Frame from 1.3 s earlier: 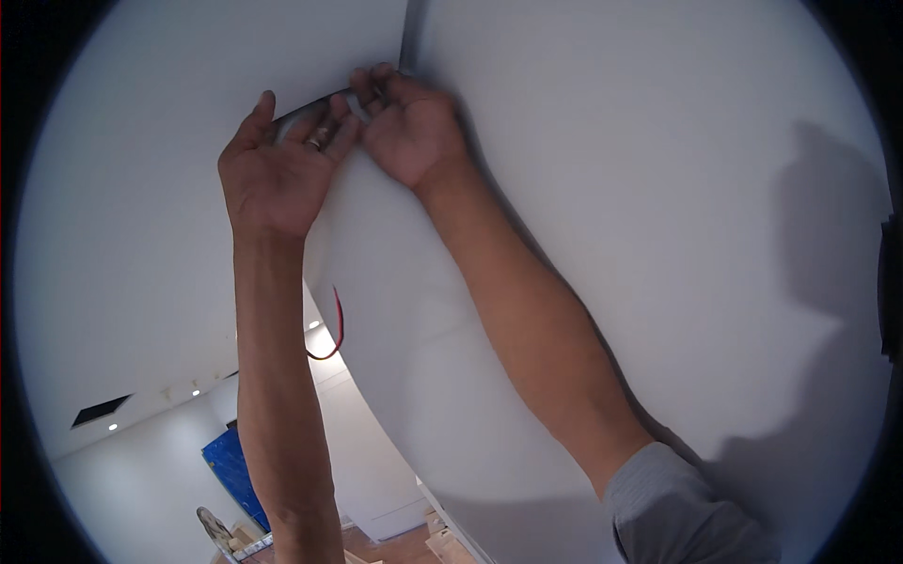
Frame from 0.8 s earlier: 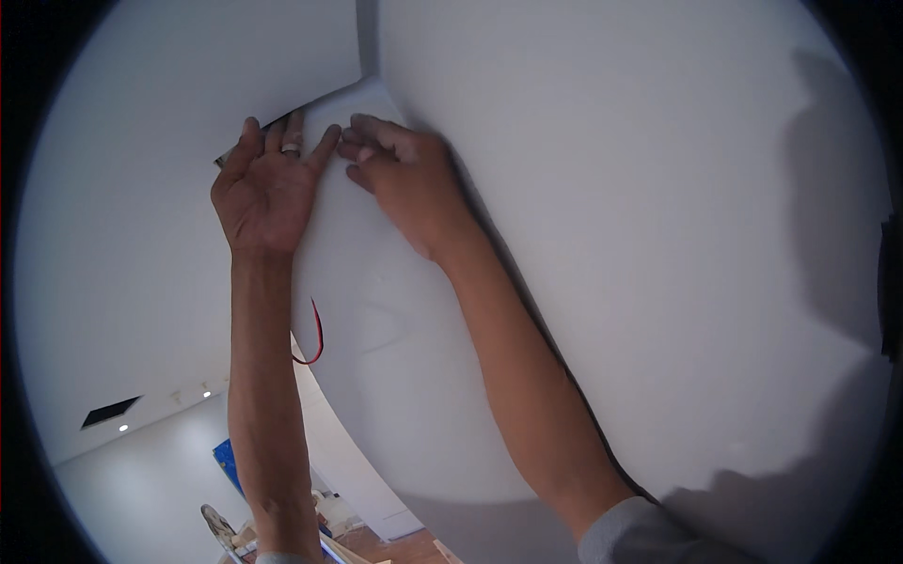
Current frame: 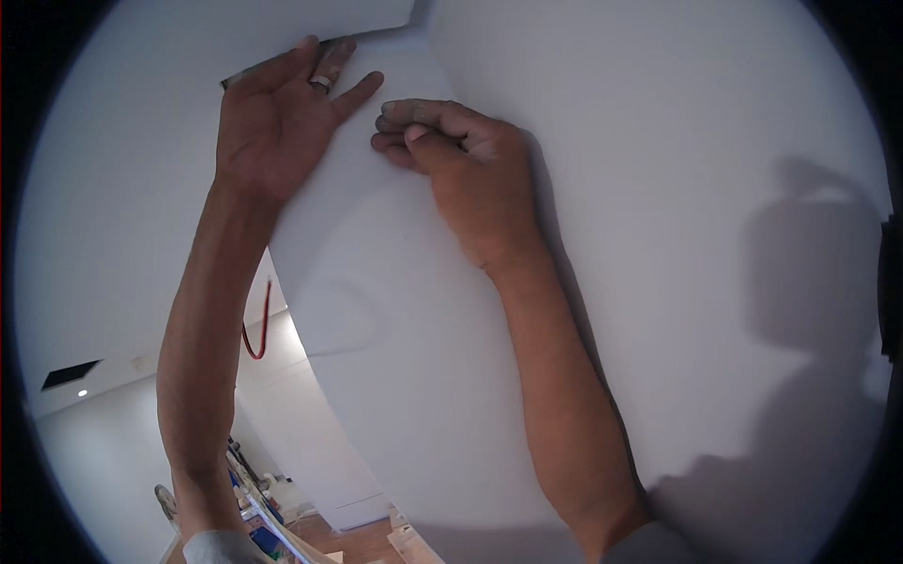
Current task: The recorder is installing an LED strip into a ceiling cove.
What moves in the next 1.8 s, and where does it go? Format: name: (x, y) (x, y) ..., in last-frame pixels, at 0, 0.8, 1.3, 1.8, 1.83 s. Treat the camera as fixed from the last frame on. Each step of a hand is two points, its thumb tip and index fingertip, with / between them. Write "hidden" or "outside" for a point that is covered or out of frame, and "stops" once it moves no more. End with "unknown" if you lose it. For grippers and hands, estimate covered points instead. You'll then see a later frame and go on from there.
white wallcovering sheet with yellow edge: (402, 317) (469, 315) (473, 321) (509, 334) (507, 336)
left hand: (302, 49)/(325, 34) (348, 31)/(368, 23) (246, 33)/(321, 26) (275, 54)/(357, 18) (273, 57)/(354, 22)
right hand: (417, 128)/(390, 118) (585, 454)/(573, 426) outside outside outside

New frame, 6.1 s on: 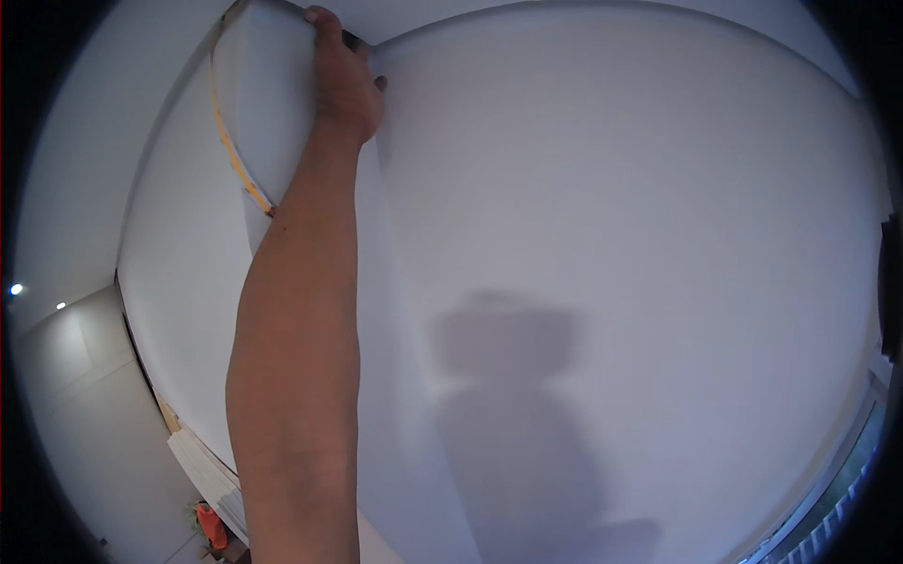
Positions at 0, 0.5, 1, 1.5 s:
white wallcovering sheet with yellow edge: (384, 324) (365, 336) (355, 363) (367, 366)
left hand: (309, 3)/(331, 15) (273, 23)/(318, 19) (273, 15)/(320, 23) (275, 7)/(304, 12)

